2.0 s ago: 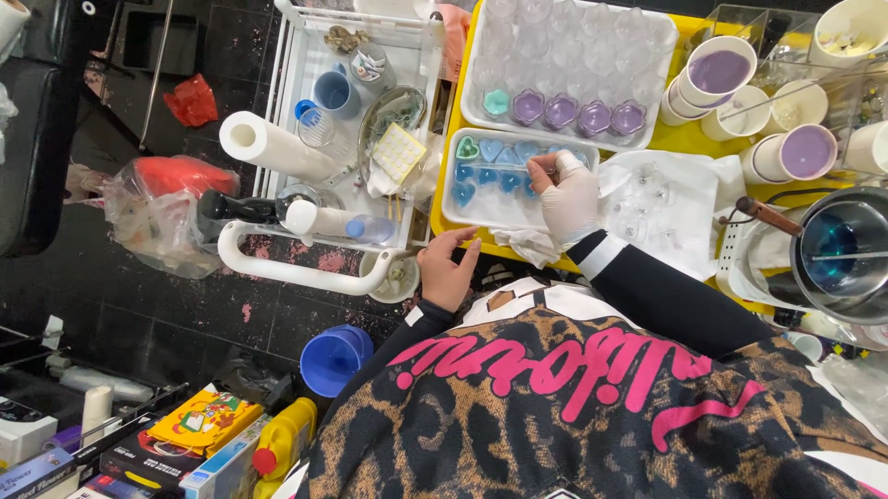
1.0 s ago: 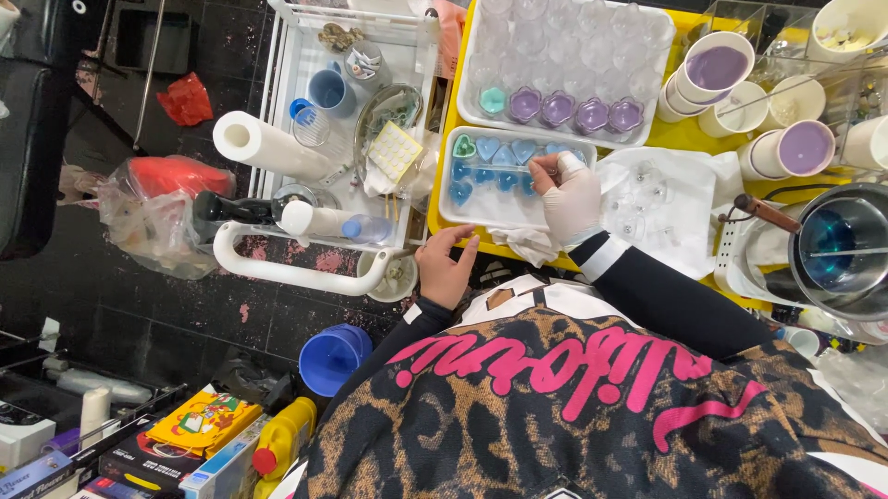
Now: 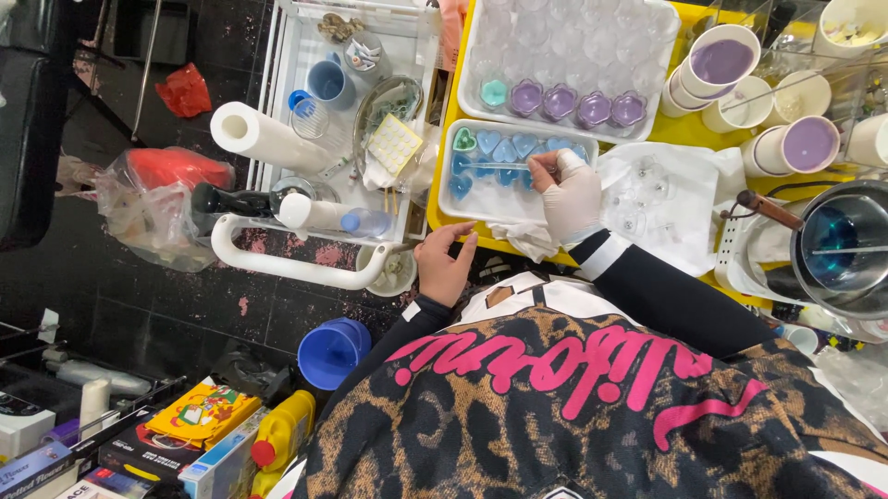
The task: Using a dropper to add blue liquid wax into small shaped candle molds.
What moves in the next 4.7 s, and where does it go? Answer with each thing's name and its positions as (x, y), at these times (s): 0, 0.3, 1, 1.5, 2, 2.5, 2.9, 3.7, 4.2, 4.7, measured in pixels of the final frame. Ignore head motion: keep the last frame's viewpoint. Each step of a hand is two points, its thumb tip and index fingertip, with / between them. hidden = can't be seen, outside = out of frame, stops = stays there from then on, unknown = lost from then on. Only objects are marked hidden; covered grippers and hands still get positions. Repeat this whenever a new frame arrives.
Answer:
clear plastic dropper: (506, 165) (510, 166) (532, 173) (534, 174) (533, 167) (545, 170) (559, 184) (564, 179) (555, 171) (566, 178)
right hand: (529, 164)/(532, 163) (535, 165)/(537, 164) (555, 173)/(556, 173) (560, 173)/(560, 172) (557, 165)/(557, 165) (574, 171)/(574, 169) (586, 187)/(585, 186) (589, 180)/(590, 178) (580, 171)/(581, 171) (597, 176)/(596, 178)

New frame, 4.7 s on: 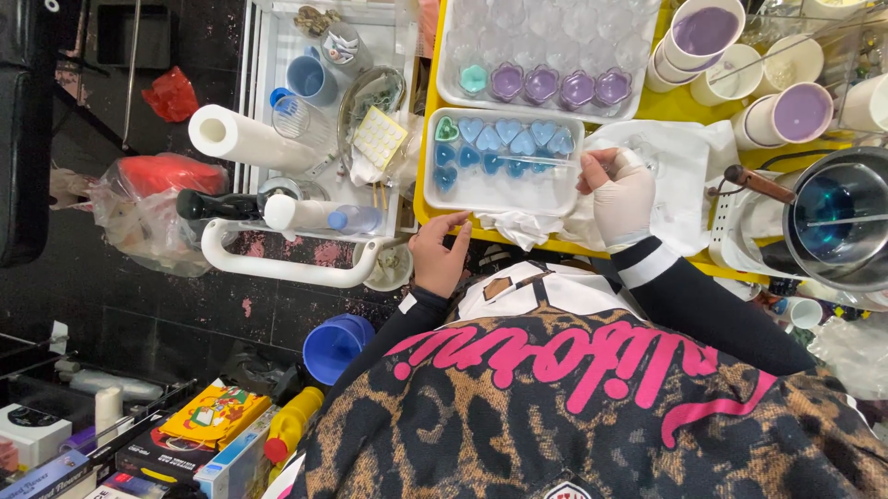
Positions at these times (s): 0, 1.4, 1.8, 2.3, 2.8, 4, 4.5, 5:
clear plastic dropper: (555, 162) (571, 168) (562, 165) (580, 169) (593, 173) (594, 160) (597, 160) (592, 175)
right hand: (585, 158)/(585, 160) (605, 169)/(605, 170) (595, 164)/(595, 164) (620, 169)/(617, 174) (635, 175)/(635, 179) (633, 163)/(634, 166) (637, 164)/(637, 167) (637, 177)/(635, 180)

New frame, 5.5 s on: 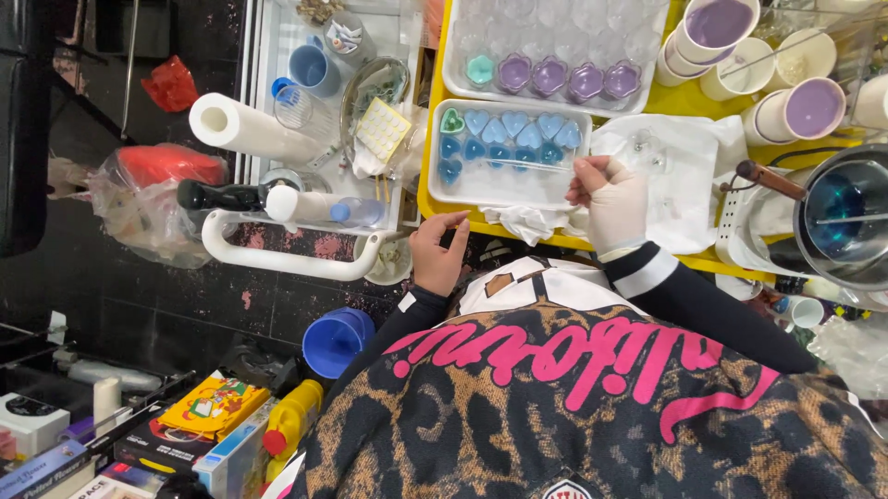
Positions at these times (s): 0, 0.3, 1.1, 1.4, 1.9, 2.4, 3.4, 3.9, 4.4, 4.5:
clear plastic dropper: (542, 165) (507, 163) (501, 167) (496, 172) (489, 167) (502, 167) (694, 218) (811, 250) (791, 223) (787, 215)
left hand: (465, 224)/(464, 217) (458, 225)/(457, 218) (456, 226)/(455, 218) (456, 226)/(455, 219) (455, 227)/(453, 220) (455, 226)/(454, 218) (545, 214)/(547, 207) (586, 194)/(587, 188) (574, 184)/(576, 176) (568, 184)/(569, 177)
right hand: (582, 163)/(578, 167) (542, 154)/(541, 160) (529, 159)/(530, 161) (523, 165)/(525, 168) (513, 160)/(515, 162) (538, 157)/(535, 160) (703, 235)/(699, 232) (877, 295)/(878, 297) (839, 243)/(837, 244) (836, 234)/(834, 236)

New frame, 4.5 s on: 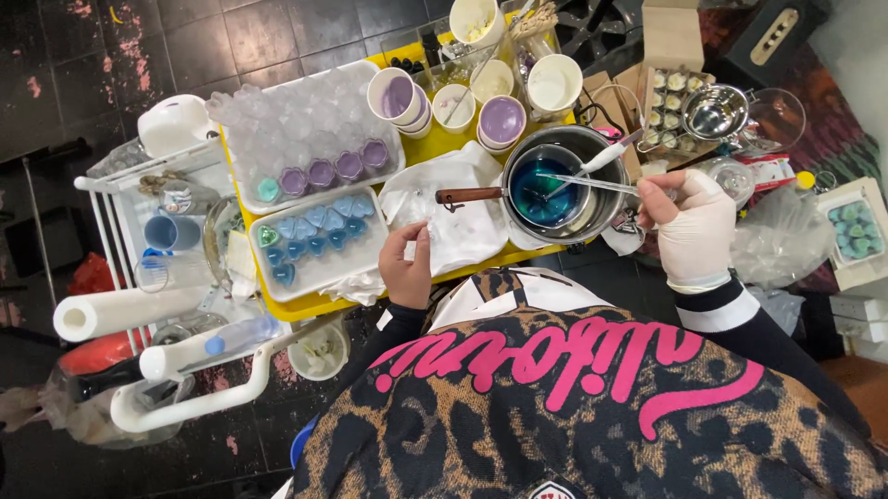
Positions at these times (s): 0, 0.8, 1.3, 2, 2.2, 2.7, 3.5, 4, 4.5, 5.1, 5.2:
clear plastic dropper: (602, 184) (605, 187) (608, 195) (605, 191) (607, 188) (601, 177) (612, 198) (625, 200) (645, 202) (672, 177) (663, 167)
right hand: (644, 185)/(647, 185) (638, 186)/(640, 185) (643, 194)/(647, 192) (642, 189)/(645, 188) (649, 187)/(650, 189) (648, 199)/(636, 197) (659, 208)/(655, 197) (678, 200)/(664, 201) (698, 206)/(689, 196) (728, 183)/(718, 186) (713, 190)/(714, 197)

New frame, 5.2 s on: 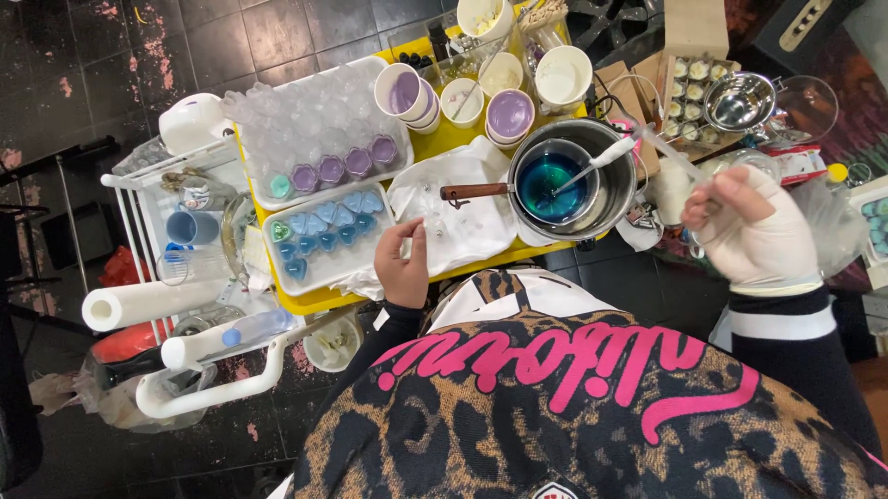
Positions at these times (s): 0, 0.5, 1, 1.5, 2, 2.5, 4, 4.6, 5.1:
clear plastic dropper: (676, 157) (566, 122) (514, 79) (538, 8) hidden hidden hidden hidden hidden
white-handled metal stirring spoon: (595, 162) (595, 162) (595, 162) (595, 162) (595, 162) (595, 162) (595, 162) (595, 167) (572, 180)
left hand: (421, 229)/(420, 222) (410, 227)/(407, 220) (417, 244)/(416, 236) (416, 246)/(415, 238) (413, 244)/(412, 236) (414, 247)/(412, 240) (455, 253)/(437, 219) (463, 234)/(418, 197) (458, 205)/(455, 190)
right hand: (728, 181)/(729, 188) (581, 181)/(552, 178) (533, 113)/(514, 117) (528, 50)/(536, 48) (504, 62)/(504, 63) (505, 74)/(515, 73) (660, 131)/(672, 119) (624, 145)/(622, 143) (596, 160)/(583, 164)

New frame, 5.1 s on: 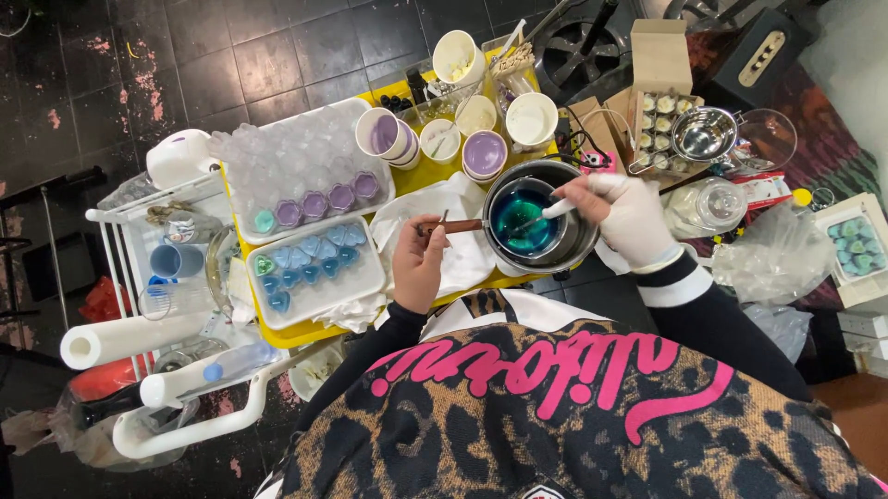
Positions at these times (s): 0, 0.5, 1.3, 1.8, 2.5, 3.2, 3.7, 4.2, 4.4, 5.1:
white-handled metal stirring spoon: (548, 212) (560, 230) (567, 207) (566, 208) (576, 192) (579, 192) (574, 192) (574, 197) (579, 198) (607, 191)
small clear candle mold: hidden hidden hidden hidden hidden hidden (442, 275) (453, 283) (457, 286) (491, 274)
left hand: (442, 232)/(438, 218) (441, 231)/(439, 218) (449, 234)/(443, 217) (432, 255)/(410, 236) (440, 268)/(422, 247) (428, 264)/(399, 253) (456, 282)/(440, 252) (466, 296)/(466, 267) (472, 302)/(471, 270) (508, 298)/(504, 241)
right hand: (571, 192)/(560, 195) (572, 227)/(567, 225) (590, 178)/(580, 191) (593, 184)/(583, 195) (615, 171)/(604, 179) (621, 175)/(608, 177) (610, 174)/(599, 176) (613, 172)/(599, 175) (623, 172)/(606, 176) (658, 168)/(642, 172)

